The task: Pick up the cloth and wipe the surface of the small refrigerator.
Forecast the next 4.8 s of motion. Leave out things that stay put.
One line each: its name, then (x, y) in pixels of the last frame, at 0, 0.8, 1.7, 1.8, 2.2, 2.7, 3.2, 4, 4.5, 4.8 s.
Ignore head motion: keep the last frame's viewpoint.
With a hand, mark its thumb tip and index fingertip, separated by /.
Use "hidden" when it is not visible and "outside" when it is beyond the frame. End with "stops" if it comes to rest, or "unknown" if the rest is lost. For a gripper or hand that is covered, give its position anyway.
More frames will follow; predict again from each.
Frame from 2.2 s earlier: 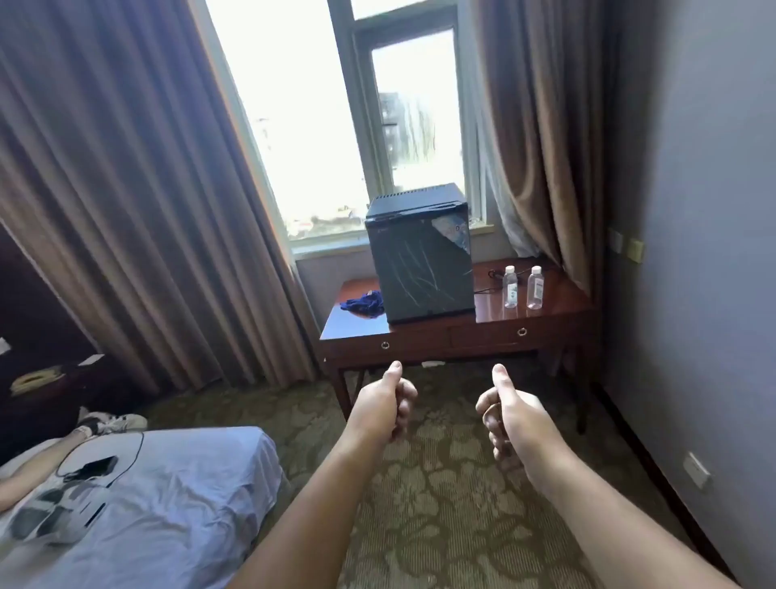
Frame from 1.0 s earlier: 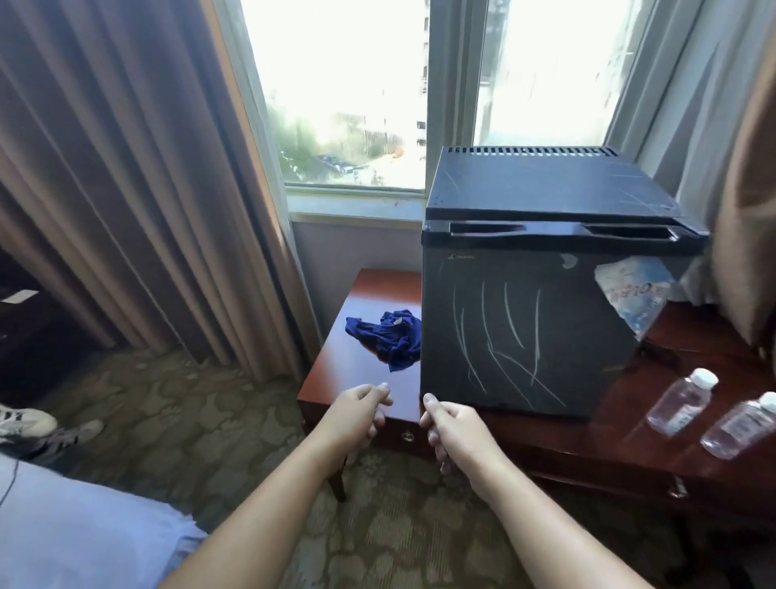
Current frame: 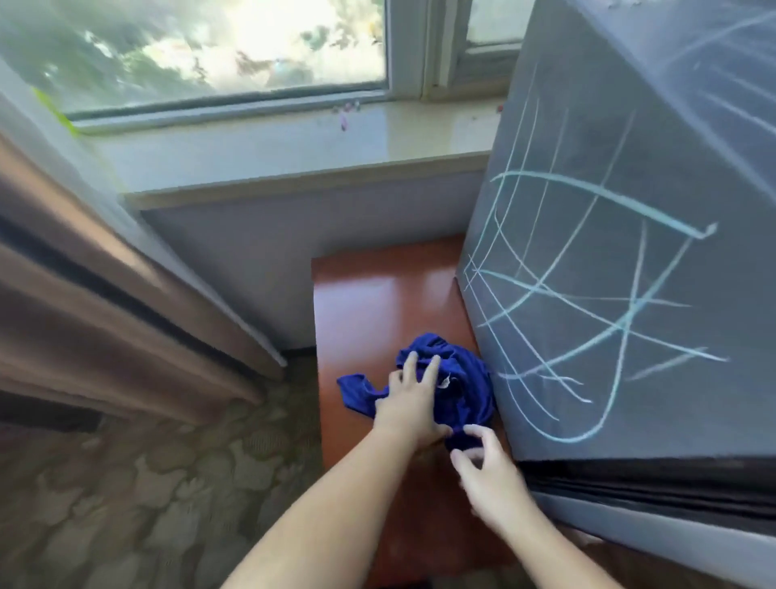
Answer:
dark blue cloth: (439, 386) (469, 443) hidden outside outside outside outside outside outside outside
left hand: (451, 430)/(435, 354) (463, 471)/(489, 411) unknown
right hand: (448, 457)/(456, 435) outside/(516, 588) unknown

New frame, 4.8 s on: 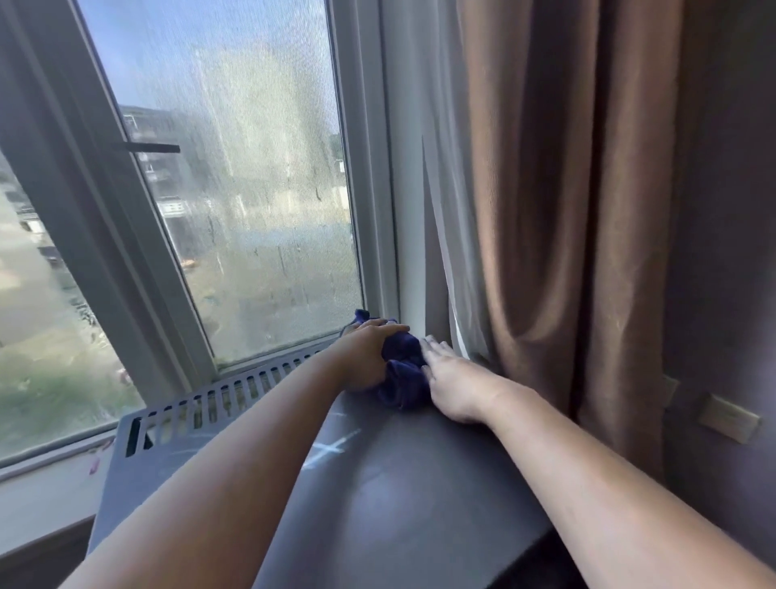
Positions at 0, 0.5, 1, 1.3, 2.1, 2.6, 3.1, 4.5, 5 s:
dark blue cloth: (400, 367) (414, 419) (262, 505) (163, 521) (357, 377) (408, 348) (402, 346) outside outside
left hand: (383, 371)/(402, 335) (398, 427)/(420, 372) (248, 546)/(267, 438) (133, 564)/(160, 463) (346, 382)/(359, 333) (401, 350)/(420, 312) (390, 350)/(403, 318) outside outside
right hand: (426, 364)/(421, 332) (446, 429)/(426, 377) (298, 511)/(272, 443) (186, 520)/(173, 456) (381, 380)/(383, 347) (441, 373)/(441, 350) (435, 362)/(427, 360) outside outside

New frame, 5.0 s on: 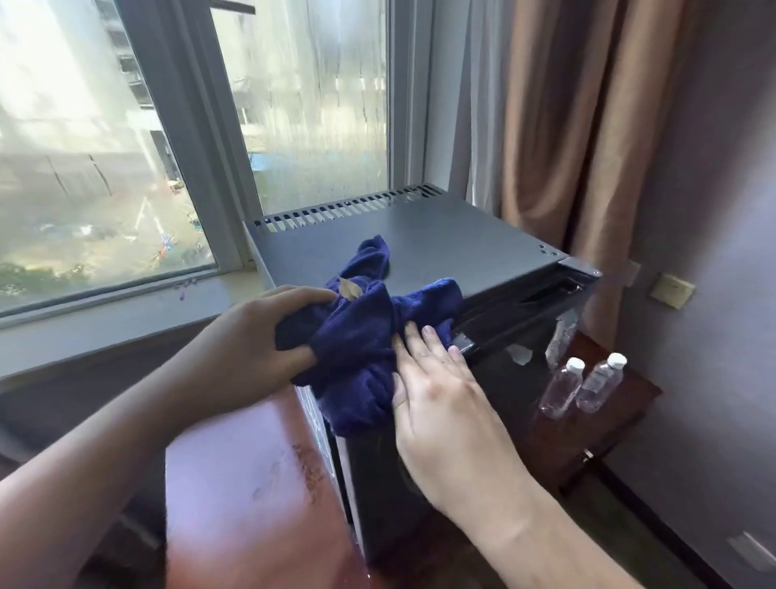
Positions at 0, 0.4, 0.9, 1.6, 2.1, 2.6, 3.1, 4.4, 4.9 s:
dark blue cloth: (360, 344) (355, 338) (487, 290) (515, 289) (416, 361) (455, 393) (462, 459) (404, 490) (354, 478)
left hand: (314, 352)/(342, 301) (311, 363)/(345, 299) (494, 324)/(511, 262) (507, 335)/(501, 274) (396, 458)/(413, 381) (473, 479)/(469, 405) (481, 485)/(470, 442) (383, 508)/(393, 506) (313, 479)/(342, 456)
right hand: (402, 376)/(392, 329) (395, 368)/(378, 316) (529, 311)/(499, 273) (554, 309)/(525, 285) (453, 417)/(446, 339) (481, 432)/(463, 402) (496, 478)/(480, 455) (431, 460)/(431, 466) (389, 474)/(374, 458)

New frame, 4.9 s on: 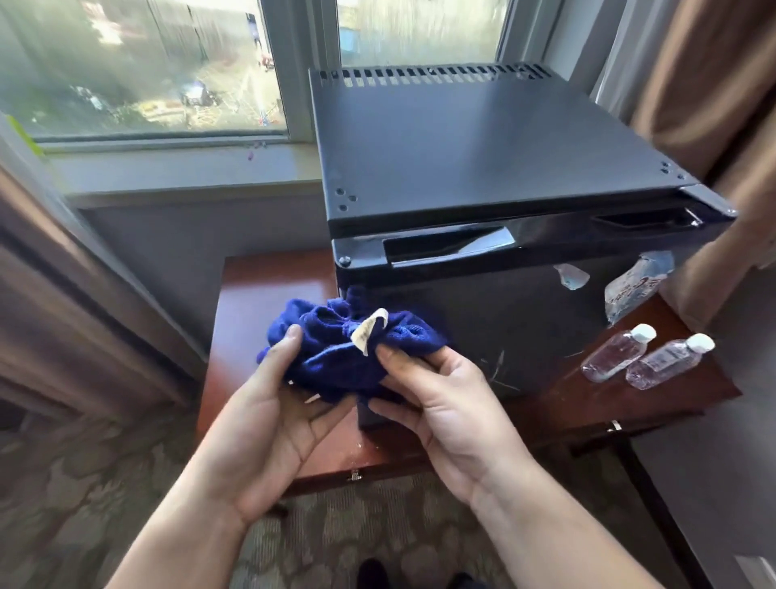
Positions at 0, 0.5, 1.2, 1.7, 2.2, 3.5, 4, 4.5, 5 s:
dark blue cloth: (346, 349) (390, 406) (568, 373) (543, 384) (421, 401) (518, 395) (404, 416) (488, 404) (527, 406)
left hand: (306, 335)/(344, 328) (363, 395)/(369, 392) (554, 366)/(551, 367) (519, 380)/(519, 382) (379, 404)/(384, 400) (492, 394)/(490, 396) (374, 411)/(379, 408) (462, 403)/(458, 402) (504, 404)/(502, 404)
right hand: (378, 353)/(371, 337) (416, 389)/(434, 393) (602, 357)/(599, 344) (575, 359)/(576, 355) (442, 388)/(452, 385) (546, 381)/(541, 378) (425, 405)/(432, 403) (511, 394)/(512, 390) (547, 398)/(535, 392)

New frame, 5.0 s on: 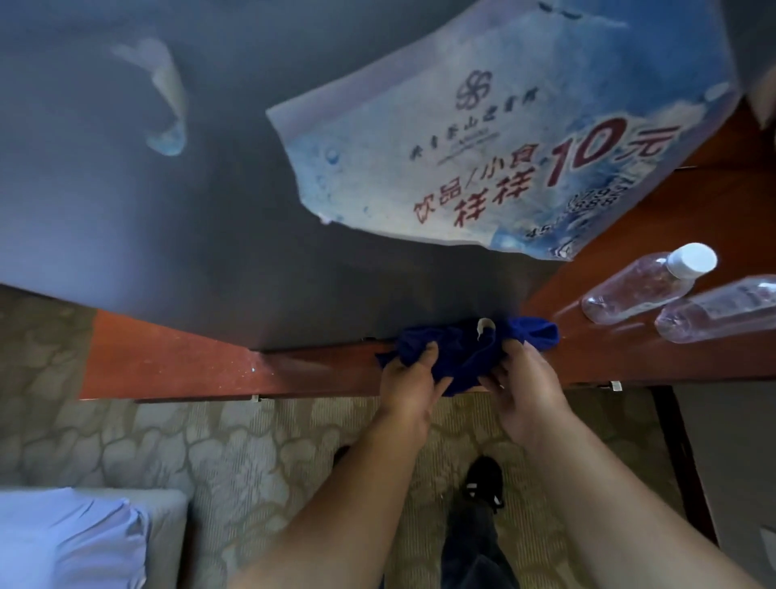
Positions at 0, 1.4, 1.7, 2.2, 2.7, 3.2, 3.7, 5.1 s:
dark blue cloth: (467, 350) (250, 316) (393, 303) (547, 348) (42, 300) outside (262, 386) outside
left hand: (430, 345)/(431, 344) (191, 301)/(174, 299) (402, 301)/(349, 277) (506, 340)/(486, 303) outside outside (208, 376)/(195, 321) unknown
right hand: (498, 344)/(489, 330) (355, 299)/(346, 282) (492, 304)/(473, 288) (571, 365)/(569, 331) (183, 367)/(187, 261) (34, 326)/outside (283, 434)/(312, 319) outside

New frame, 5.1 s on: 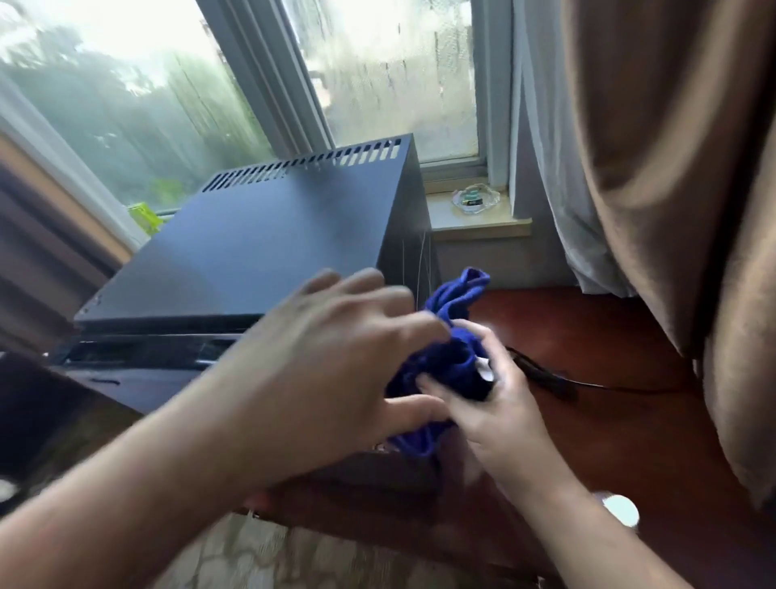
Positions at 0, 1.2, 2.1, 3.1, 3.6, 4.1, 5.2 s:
dark blue cloth: (445, 362) (449, 210) (444, 352) (449, 205) (460, 286) (468, 354) (465, 322)
left hand: (455, 422)/(456, 333) (432, 205)/(447, 188) (436, 352)/(444, 322) (445, 197)/(453, 180) (461, 273)/(460, 260) (469, 338)/(457, 337) (459, 309)/(455, 308)
right hand: (418, 387)/(440, 331) (467, 209)/(474, 187) (474, 338)/(473, 323) (497, 289)/(500, 269) (527, 321)/(528, 312) (545, 349)/(542, 344) (539, 352)/(535, 349)

